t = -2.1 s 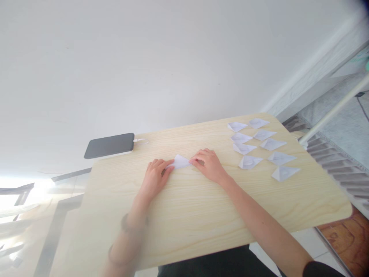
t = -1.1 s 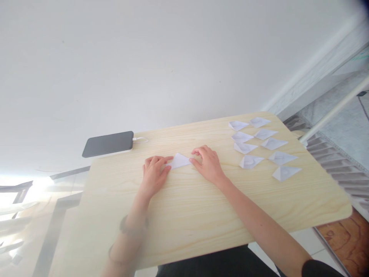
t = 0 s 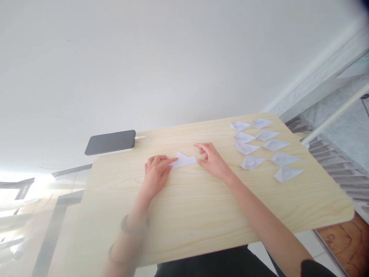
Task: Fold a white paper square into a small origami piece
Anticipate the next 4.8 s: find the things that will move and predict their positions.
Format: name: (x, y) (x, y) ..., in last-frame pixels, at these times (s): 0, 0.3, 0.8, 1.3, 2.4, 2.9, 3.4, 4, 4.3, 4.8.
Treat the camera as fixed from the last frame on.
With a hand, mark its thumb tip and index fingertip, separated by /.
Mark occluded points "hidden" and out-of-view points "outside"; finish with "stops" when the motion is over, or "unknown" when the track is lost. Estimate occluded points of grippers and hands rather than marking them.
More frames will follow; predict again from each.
left hand: (170, 166)/(177, 159) (177, 171)/(180, 163) (177, 169)/(181, 166) (178, 170)/(180, 169) (170, 169)/(176, 166) (162, 160)/(177, 160) (175, 165)/(174, 163) (173, 166)/(173, 165) (173, 165)/(173, 163) (179, 169)/(180, 167)
right hand: (201, 160)/(195, 145) (197, 163)/(188, 158) (191, 164)/(186, 164) (191, 167)/(185, 168) (196, 165)/(192, 165) (196, 164)/(188, 164) (197, 164)/(194, 160) (199, 166)/(192, 164) (194, 166)/(190, 166) (196, 161)/(191, 157)

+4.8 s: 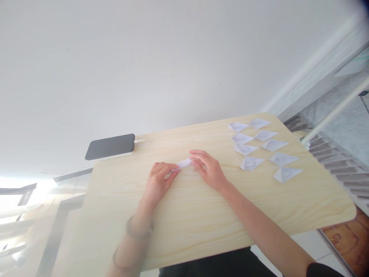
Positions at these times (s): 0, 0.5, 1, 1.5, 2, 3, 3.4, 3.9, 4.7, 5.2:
white folded paper: (183, 164) (182, 165) (184, 166) (182, 162) (182, 163) (177, 172) stops
left hand: (178, 172)/(179, 170) (180, 173)/(181, 167) (180, 173)/(182, 171) (175, 170)/(178, 165) (173, 169)/(176, 164) (187, 166)/(188, 169) (187, 163)/(188, 166) (187, 164)/(188, 166) (187, 165)/(187, 169) (187, 166)/(187, 169)
right hand: (195, 163)/(190, 160) (192, 166)/(187, 160) (193, 168)/(190, 172) (193, 166)/(188, 163) (196, 164)/(190, 160) (194, 168)/(189, 168) (194, 169)/(191, 169) (193, 167)/(196, 173) (197, 172)/(194, 175) (196, 169)/(195, 177)

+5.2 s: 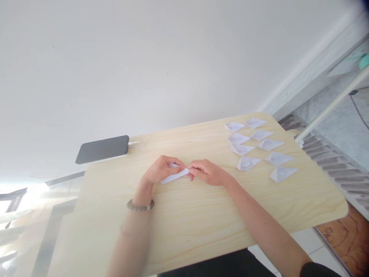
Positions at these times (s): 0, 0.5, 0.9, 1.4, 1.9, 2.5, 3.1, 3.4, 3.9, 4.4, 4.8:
white folded paper: (175, 174) (175, 174) (182, 157) (185, 159) (182, 159) (184, 158) (185, 159) (183, 159) (183, 161) (187, 161) (188, 160)
left hand: (183, 168)/(183, 171) (183, 168)/(185, 171) (179, 159)/(179, 149) (175, 161)/(172, 157) (175, 160)/(171, 158) (178, 162)/(176, 157) (176, 161)/(179, 155) (173, 159)/(176, 155) (179, 164)/(179, 164) (181, 166)/(180, 167) (179, 162)/(176, 163)
right hand: (192, 171)/(192, 179) (191, 172)/(190, 178) (195, 160)/(196, 166) (193, 163)/(192, 156) (192, 166)/(188, 161) (193, 163)/(186, 159) (193, 164)/(186, 161) (192, 165)/(185, 161) (193, 164)/(187, 161) (192, 162)/(190, 158) (192, 163)/(190, 159)

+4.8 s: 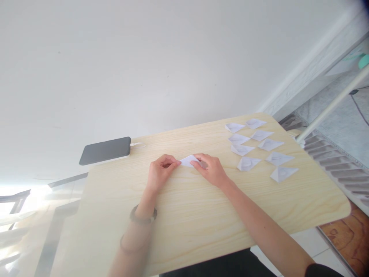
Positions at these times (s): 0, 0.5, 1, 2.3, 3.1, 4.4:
white folded paper: (189, 161) (189, 161) (189, 160) (185, 160) (181, 169) (183, 167)
left hand: (180, 163)/(178, 164) (180, 165)/(179, 163) (183, 166)/(182, 166) (184, 170)/(185, 176) (184, 168)/(184, 177) (181, 162)/(183, 164)
right hand: (193, 163)/(191, 160) (194, 162)/(191, 158) (195, 160)/(192, 153) (198, 158)/(194, 161) (193, 163)/(194, 171) (190, 171)/(187, 172)

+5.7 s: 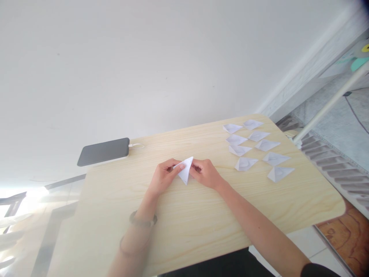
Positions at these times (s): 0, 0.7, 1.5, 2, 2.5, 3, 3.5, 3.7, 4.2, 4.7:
left hand: (184, 166)/(185, 167) (181, 160)/(188, 167) (179, 163)/(184, 166) (180, 163)/(183, 168) (184, 170)/(187, 168) (183, 170)/(182, 159) (185, 173)/(182, 163) (183, 172)/(182, 161) (182, 175)/(179, 163) (179, 175)/(177, 169)
right hand: (190, 169)/(192, 175) (186, 171)/(182, 167) (191, 170)/(187, 167) (188, 167)/(192, 174) (191, 163)/(194, 170) (187, 165)/(191, 167) (187, 166)/(190, 167) (186, 166)/(183, 163) (186, 166)/(182, 161) (188, 168)/(186, 166)

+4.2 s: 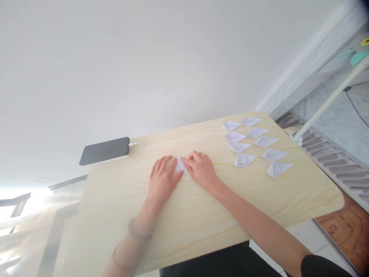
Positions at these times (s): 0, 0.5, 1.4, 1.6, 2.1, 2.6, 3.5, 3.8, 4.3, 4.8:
left hand: (181, 172)/(178, 161) (179, 173)/(176, 167) (179, 175)/(179, 168) (179, 173)/(179, 169) (181, 175)/(179, 169) (180, 176)/(179, 170) (183, 173)/(182, 157) (185, 179)/(181, 159) (180, 175)/(182, 163) (173, 172)/(180, 165)
right hand: (185, 164)/(181, 159) (187, 166)/(185, 164) (192, 165)/(190, 168) (192, 164)/(191, 167) (192, 165)/(193, 168) (193, 164)/(193, 167) (192, 164)/(186, 163) (190, 168)/(185, 163) (188, 171)/(184, 167) (188, 169)/(184, 169)

